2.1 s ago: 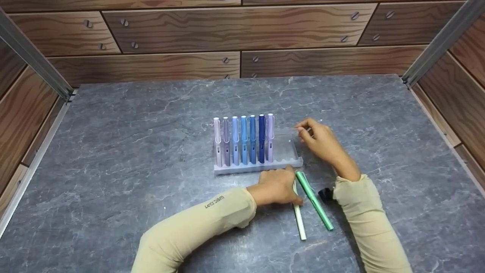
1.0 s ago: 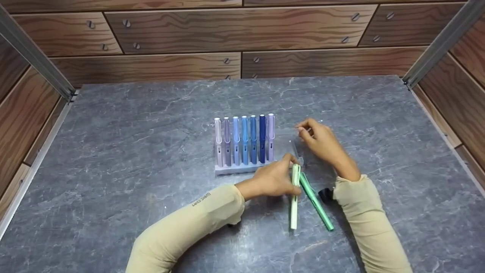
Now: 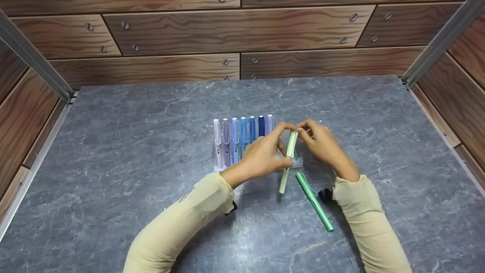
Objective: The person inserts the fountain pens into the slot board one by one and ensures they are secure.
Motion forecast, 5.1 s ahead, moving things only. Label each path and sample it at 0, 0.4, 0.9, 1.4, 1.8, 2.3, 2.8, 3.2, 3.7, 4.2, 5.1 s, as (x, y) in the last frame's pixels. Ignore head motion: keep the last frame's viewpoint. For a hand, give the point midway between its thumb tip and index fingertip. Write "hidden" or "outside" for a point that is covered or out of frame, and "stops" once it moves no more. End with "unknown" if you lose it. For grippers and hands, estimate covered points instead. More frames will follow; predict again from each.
pale yellow-green fountain pen: (288, 162) (286, 150) (285, 142) (283, 140) (283, 141) (282, 142) (281, 142) (281, 141) stops
left hand: (300, 150) (296, 139) (293, 133) (292, 132) (292, 133) (291, 137) (291, 137) (291, 135) (297, 137) (309, 155) (316, 180)

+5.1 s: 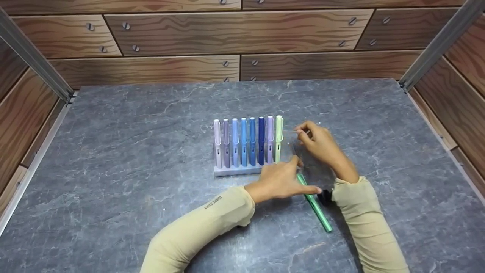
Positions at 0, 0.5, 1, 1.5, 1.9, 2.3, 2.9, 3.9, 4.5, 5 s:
bright green fountain pen: (314, 202) (314, 202) (314, 202) (313, 203) (310, 205) (311, 205) (310, 207) (306, 206) (303, 205) (302, 204)
left hand: (315, 182) (313, 186) (311, 188) (311, 189) (306, 191) (306, 193) (307, 191) (305, 193) (305, 188) (308, 188)

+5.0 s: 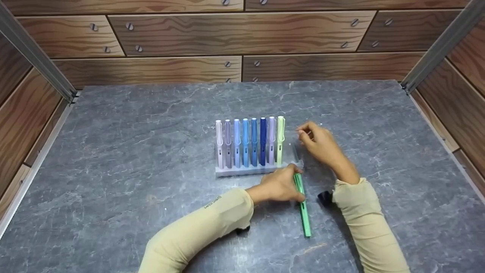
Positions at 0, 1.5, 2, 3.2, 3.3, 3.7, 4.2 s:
bright green fountain pen: (303, 205) (296, 169) (293, 154) (292, 141) stops
left hand: (309, 189) (303, 154) (300, 141) (298, 131) stops

